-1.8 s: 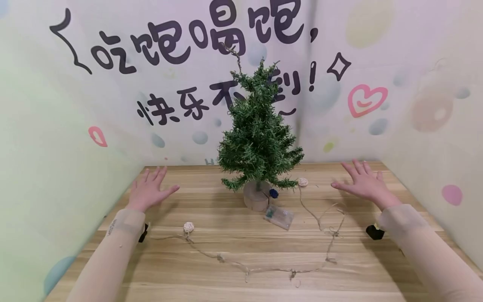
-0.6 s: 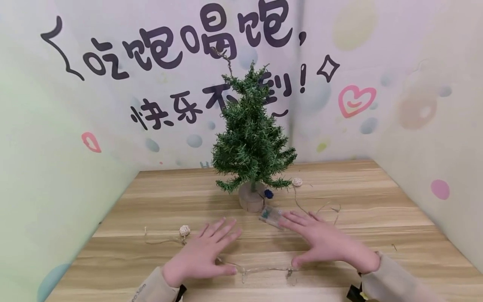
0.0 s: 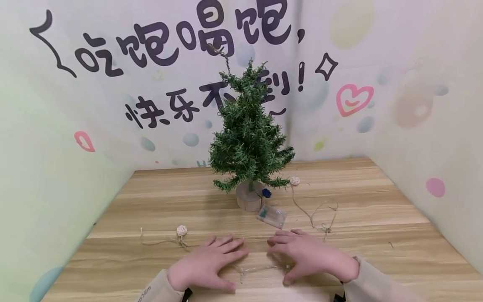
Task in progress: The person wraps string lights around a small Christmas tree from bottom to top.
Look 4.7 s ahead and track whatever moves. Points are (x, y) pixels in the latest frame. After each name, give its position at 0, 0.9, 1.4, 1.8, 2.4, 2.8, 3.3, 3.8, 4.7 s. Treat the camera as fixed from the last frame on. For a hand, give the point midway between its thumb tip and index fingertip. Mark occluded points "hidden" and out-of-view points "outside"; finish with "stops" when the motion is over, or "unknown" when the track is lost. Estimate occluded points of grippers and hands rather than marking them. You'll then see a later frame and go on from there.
string lights with woven balls and battery box: (261, 268) (253, 253) (249, 245) (249, 237) (254, 236) (259, 229) (256, 235) (245, 232) (219, 171)
left hand: (243, 268) (224, 254) (214, 237) (195, 224) (171, 220) (157, 224) (181, 222) (243, 241) (146, 179)
right hand: (274, 267) (278, 256) (273, 244) (286, 250) (294, 246) (291, 237) (276, 234) (252, 226) (251, 176)

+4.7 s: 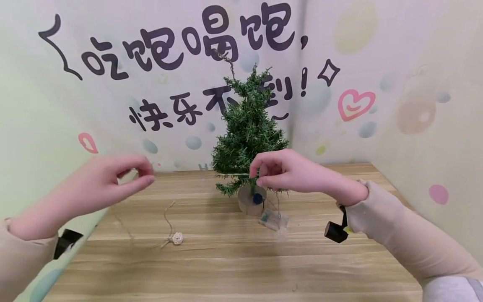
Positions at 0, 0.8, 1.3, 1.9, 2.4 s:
string lights with woven balls and battery box: (223, 174) (228, 124) (244, 102) (254, 77) hidden
left hand: (151, 181) (119, 91) (137, 53) (189, 20) unknown
right hand: (255, 180) (263, 149) (283, 132) (295, 122) unknown

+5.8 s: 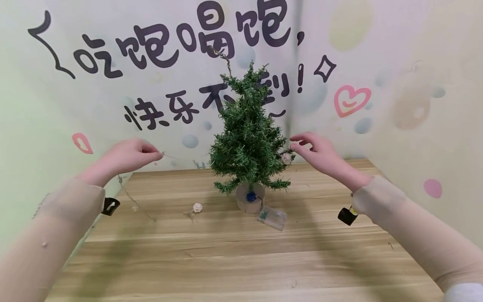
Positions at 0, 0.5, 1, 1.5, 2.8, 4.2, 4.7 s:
string lights with woven balls and battery box: (205, 160) (205, 169) (220, 180) (229, 165) (238, 178) (232, 165) (224, 160)
left hand: (162, 159) (198, 180) (230, 219) (224, 204) (208, 205) (170, 143) (169, 125)
right hand: (289, 143) (260, 159) (223, 202) (234, 179) (250, 184) (247, 169) (239, 168)

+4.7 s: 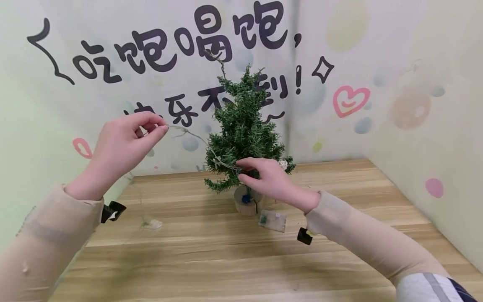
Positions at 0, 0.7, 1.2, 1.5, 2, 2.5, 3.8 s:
string lights with woven balls and battery box: (223, 164) (237, 148) (240, 137) (235, 122) (239, 127) (241, 125) hidden
left hand: (167, 129) (208, 125) (209, 149) (197, 161) (172, 170) (142, 123) unknown
right hand: (237, 170) (219, 131) (228, 125) (241, 118) (265, 113) (278, 126) unknown

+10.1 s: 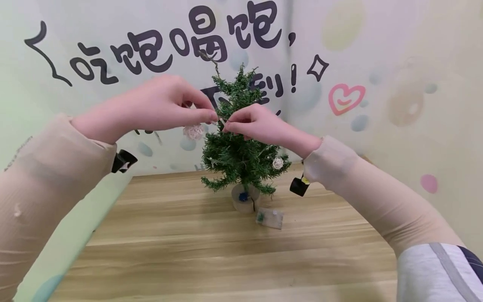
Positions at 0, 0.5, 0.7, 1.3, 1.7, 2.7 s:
string lights with woven balls and battery box: (223, 126) (236, 115) (236, 111) (232, 111) (232, 113) hidden
left hand: (215, 122) (222, 105) (213, 99) (201, 105) (199, 106) unknown
right hand: (225, 129) (241, 117) stops

